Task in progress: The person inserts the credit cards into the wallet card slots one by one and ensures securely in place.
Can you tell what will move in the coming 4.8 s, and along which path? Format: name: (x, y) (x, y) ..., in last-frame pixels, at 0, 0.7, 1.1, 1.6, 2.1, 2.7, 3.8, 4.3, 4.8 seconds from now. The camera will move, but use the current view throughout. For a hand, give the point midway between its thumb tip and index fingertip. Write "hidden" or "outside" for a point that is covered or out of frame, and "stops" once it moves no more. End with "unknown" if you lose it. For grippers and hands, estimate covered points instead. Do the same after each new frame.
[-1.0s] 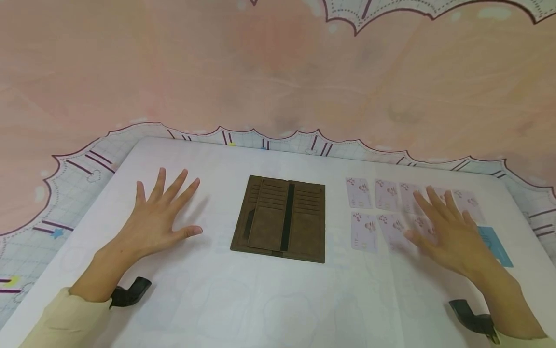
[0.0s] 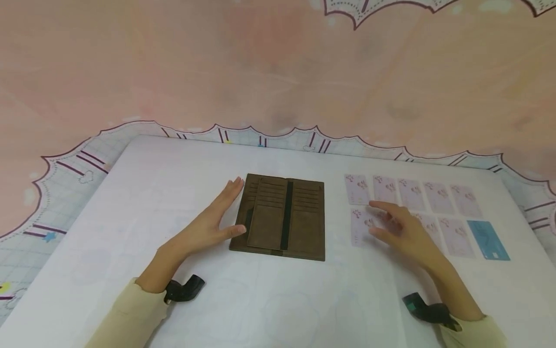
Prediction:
pale pink floral card: (363, 227) (363, 227) (363, 227) (364, 226) (365, 225) (366, 221) (332, 190) (309, 181) (294, 178)
left hand: (239, 203) (250, 216) stops
right hand: (362, 216) (357, 221) (355, 224) (361, 225) (362, 225) (365, 207) (334, 176) (313, 168) (298, 168)

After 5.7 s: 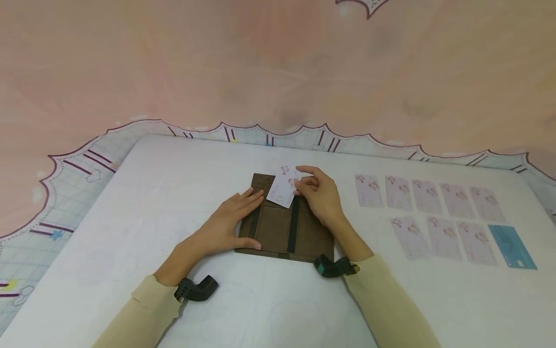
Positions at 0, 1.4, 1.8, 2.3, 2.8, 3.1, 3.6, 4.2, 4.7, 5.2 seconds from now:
pale pink floral card: (285, 185) (280, 188) (279, 191) (279, 193) stops
right hand: (290, 175) (284, 181) (282, 181) (282, 182) (281, 183) (281, 184) (281, 185) (281, 186) stops

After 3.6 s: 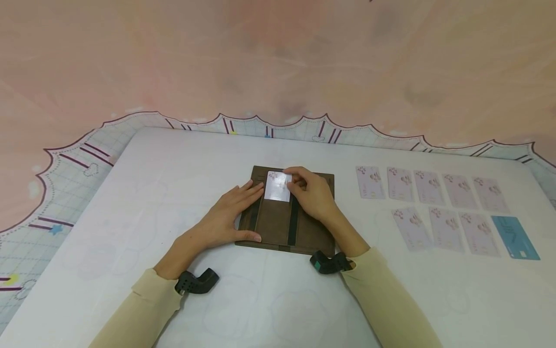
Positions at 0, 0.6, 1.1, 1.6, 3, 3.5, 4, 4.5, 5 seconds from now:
right hand: (281, 178) (281, 179) (280, 181) (279, 183) (279, 186) (277, 188) stops

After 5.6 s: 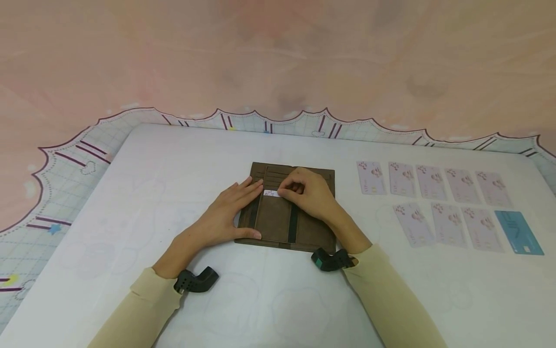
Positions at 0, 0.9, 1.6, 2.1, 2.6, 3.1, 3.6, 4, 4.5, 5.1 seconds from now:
right hand: (274, 191) (274, 191) (275, 190) (276, 190) (277, 189) (321, 162) (362, 159) (365, 169) (363, 173) (362, 172)

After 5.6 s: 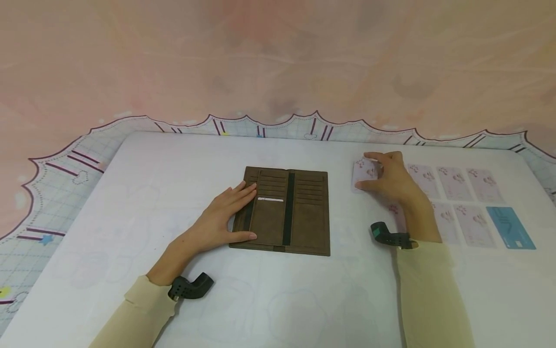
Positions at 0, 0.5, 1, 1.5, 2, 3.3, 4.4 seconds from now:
pale pink floral card: (366, 173) (365, 171) (362, 169) (344, 159) (316, 153) (284, 169) (280, 169)
right hand: (354, 169) (354, 168) (359, 156) (345, 148) (318, 143) (286, 158) (282, 159)

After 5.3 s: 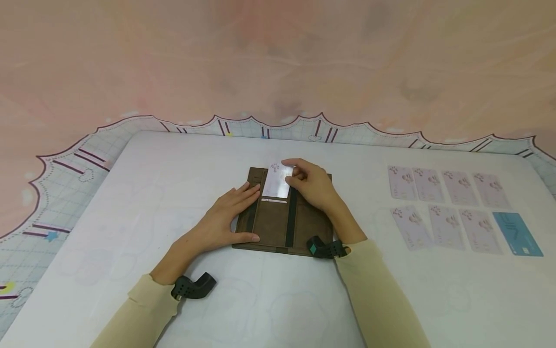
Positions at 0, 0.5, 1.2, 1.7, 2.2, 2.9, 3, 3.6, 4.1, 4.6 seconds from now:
right hand: (278, 170) (276, 173) (275, 176) (275, 177) (275, 179) (275, 180) (275, 179) (275, 182) stops

